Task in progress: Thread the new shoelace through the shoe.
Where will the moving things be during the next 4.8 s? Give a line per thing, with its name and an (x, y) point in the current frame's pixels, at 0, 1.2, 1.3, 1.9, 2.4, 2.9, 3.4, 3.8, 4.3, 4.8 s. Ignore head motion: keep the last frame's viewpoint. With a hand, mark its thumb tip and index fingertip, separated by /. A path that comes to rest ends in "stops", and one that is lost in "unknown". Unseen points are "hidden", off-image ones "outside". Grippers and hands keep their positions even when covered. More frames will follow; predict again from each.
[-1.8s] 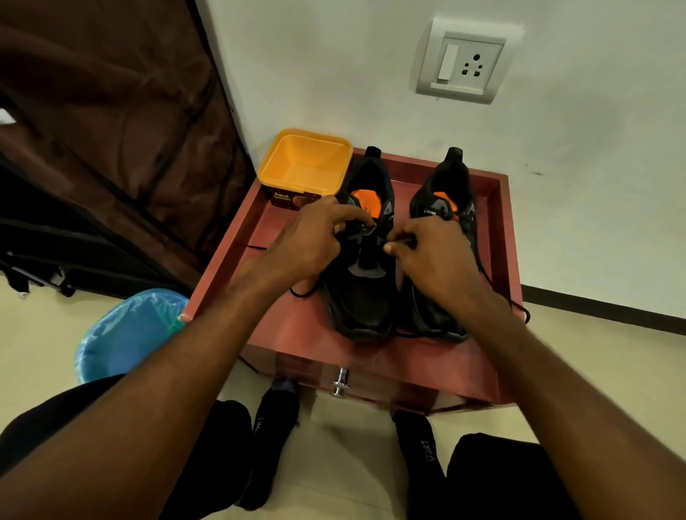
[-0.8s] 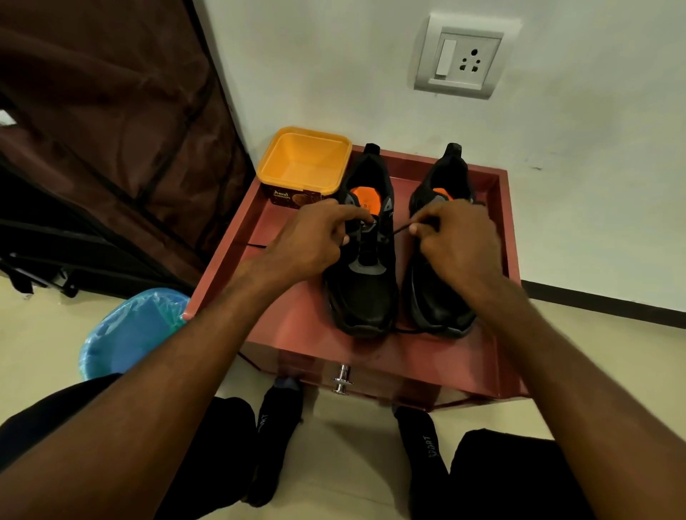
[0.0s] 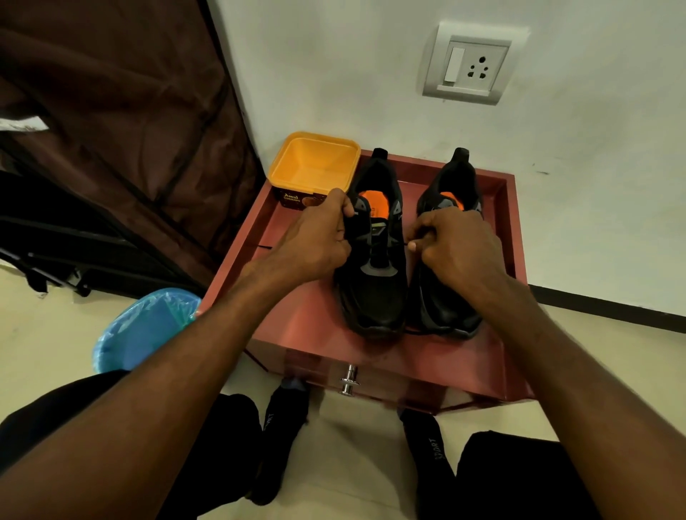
black shoelace: (402, 243) (373, 216) (379, 220) (385, 200) (384, 206) (377, 225) (374, 228) (371, 235) (347, 222) (343, 222)
left hand: (338, 246)/(349, 220) (375, 194)/(369, 192) (372, 194)/(368, 194) (357, 200)/(361, 201) (343, 209)/(369, 193) (348, 233)/(370, 210) (357, 236)/(357, 203) (365, 232)/(360, 228) (328, 171)/(325, 172) (318, 163)/(314, 168)
right hand: (411, 240)/(407, 233) (382, 213)/(379, 208) (398, 208)/(396, 213) (411, 201)/(404, 202) (398, 207)/(391, 210) (385, 219)/(380, 214) (378, 224)/(376, 206) (380, 229)/(370, 221) (375, 243)/(379, 202) (375, 248)/(381, 200)

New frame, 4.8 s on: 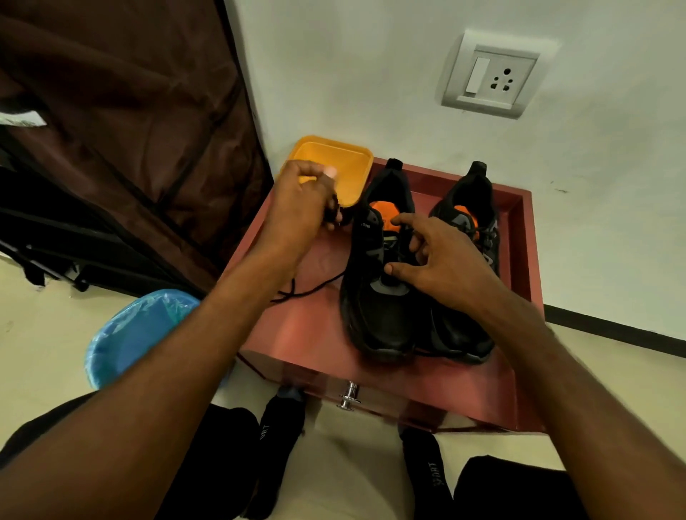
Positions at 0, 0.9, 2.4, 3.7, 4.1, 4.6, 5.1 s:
black shoelace: (354, 234) (352, 249) (392, 230) (401, 232) (395, 217) (395, 245) (394, 247)
left hand: (331, 171)/(326, 176) (349, 210)/(348, 221) (357, 233)/(348, 246) (397, 233)/(391, 234) (385, 222)/(383, 226) (382, 237)/(388, 237) (379, 244)/(381, 237)
right hand: (386, 262)/(394, 213) (386, 266)/(394, 212) (491, 177)/(485, 168) (413, 218)/(411, 220) (419, 213)/(409, 197) (426, 245)/(406, 222) (413, 249)/(404, 225)

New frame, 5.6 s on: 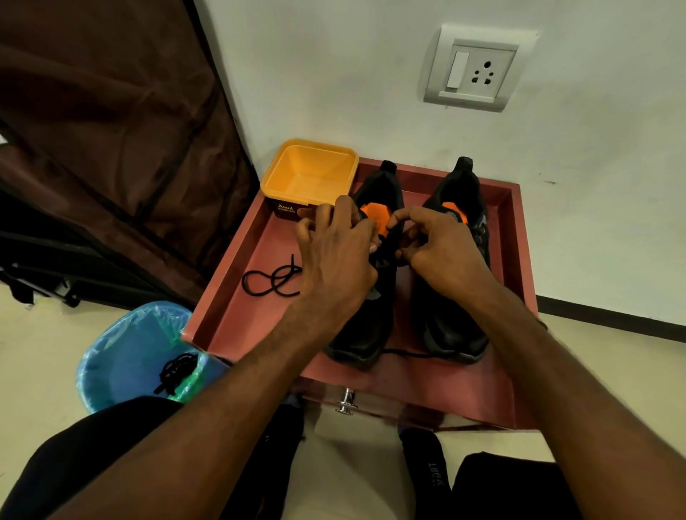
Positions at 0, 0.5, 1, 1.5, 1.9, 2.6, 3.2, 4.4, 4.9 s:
black shoelace: (383, 251) (380, 248) (383, 252) (389, 251) (401, 244) (390, 248) (401, 247) (383, 220) (367, 225)
left hand: (368, 249)/(370, 237) (371, 246)/(374, 230) (363, 237)/(374, 235) (340, 239)/(372, 230) (329, 245)/(367, 233) (344, 240)/(349, 215) (339, 245)/(350, 240) (341, 168)/(372, 211) (367, 192)/(363, 196)
right hand: (401, 253)/(387, 228) (396, 252)/(384, 222) (392, 249)/(391, 251) (393, 251)/(394, 226) (434, 214)/(433, 191) (402, 240)/(398, 234) (422, 236)/(410, 234) (409, 206)/(410, 219) (377, 228)/(367, 212)

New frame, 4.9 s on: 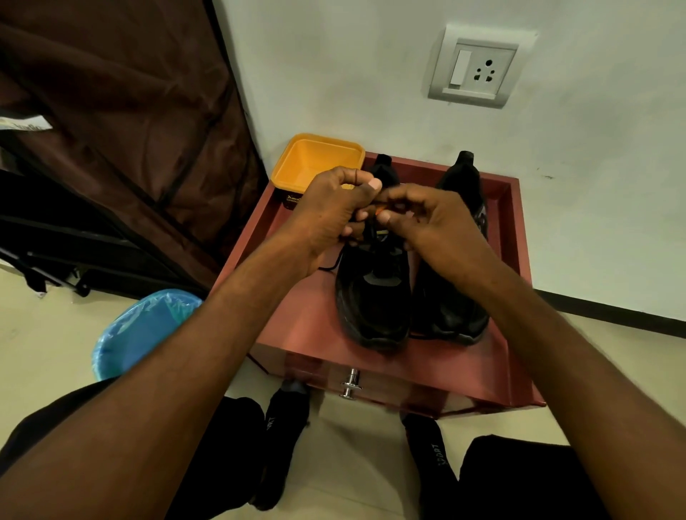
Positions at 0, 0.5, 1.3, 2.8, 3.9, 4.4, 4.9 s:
black shoelace: (375, 212) (369, 224) (399, 199) (378, 230) (372, 230) (370, 230) (372, 240)
left hand: (375, 181)/(371, 186) (372, 188)/(365, 193) (363, 188)/(371, 196) (364, 234)/(375, 203) (364, 213)/(365, 216) (362, 214)/(364, 218) (370, 233)/(362, 235)
right hand: (384, 215)/(375, 201) (392, 214)/(394, 177) (443, 202)/(438, 200) (385, 224)/(378, 215) (375, 250)/(390, 205) stops

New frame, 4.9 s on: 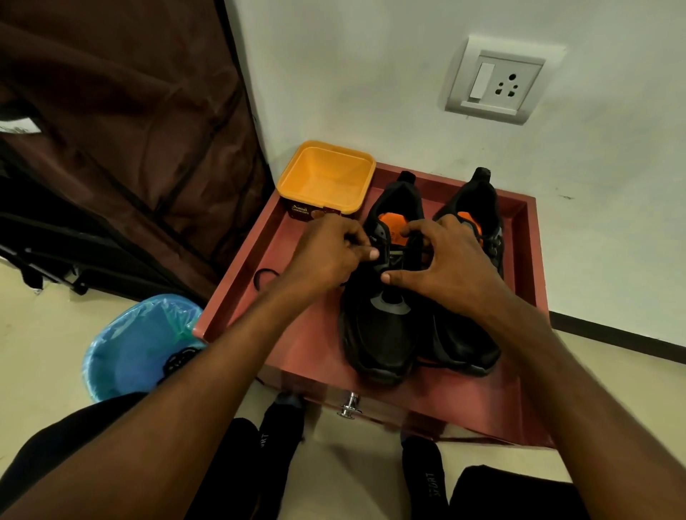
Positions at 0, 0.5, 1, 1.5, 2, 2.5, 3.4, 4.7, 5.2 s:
black shoelace: (379, 257) (359, 247) (359, 256) (349, 253) (411, 242) (403, 244) (409, 230) (407, 253) (410, 258)
left hand: (378, 250)/(370, 252) (354, 208)/(345, 209) (358, 241)/(359, 241) (319, 244)/(321, 229) (378, 210)/(385, 203) (332, 245)/(331, 250) (397, 233)/(394, 232) (404, 243)/(405, 235) (402, 248)/(401, 241)
right hand: (383, 274)/(404, 224) (384, 276)/(405, 228) (382, 276)/(400, 220) (373, 270)/(388, 272) (439, 236)/(436, 229) (487, 215)/(473, 206) (429, 222)/(428, 217) (427, 259)/(411, 230) (417, 252)/(419, 253)

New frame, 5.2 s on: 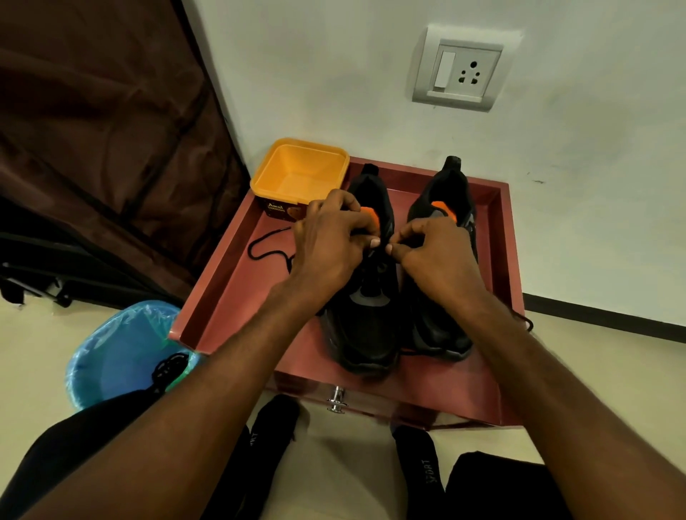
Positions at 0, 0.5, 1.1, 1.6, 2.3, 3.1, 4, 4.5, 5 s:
black shoelace: (384, 249) (389, 243) (382, 249) (383, 248) (391, 244) (375, 220) (373, 225) (374, 226) (366, 232)
left hand: (376, 240)/(375, 233) (322, 236)/(359, 213) (344, 244)/(362, 206) (342, 240)/(351, 200) (331, 240)/(351, 234) (327, 165)/(376, 197) (345, 205)/(357, 206) (341, 233)/(365, 211) (344, 235)/(360, 208)
right hand: (390, 243)/(391, 244) (450, 216)/(455, 193) (397, 236)/(402, 220) (402, 234)/(406, 218) (419, 239)/(406, 231) (375, 191)/(366, 191) (381, 220)/(382, 190) (383, 217)/(377, 212) (370, 223)/(361, 221)

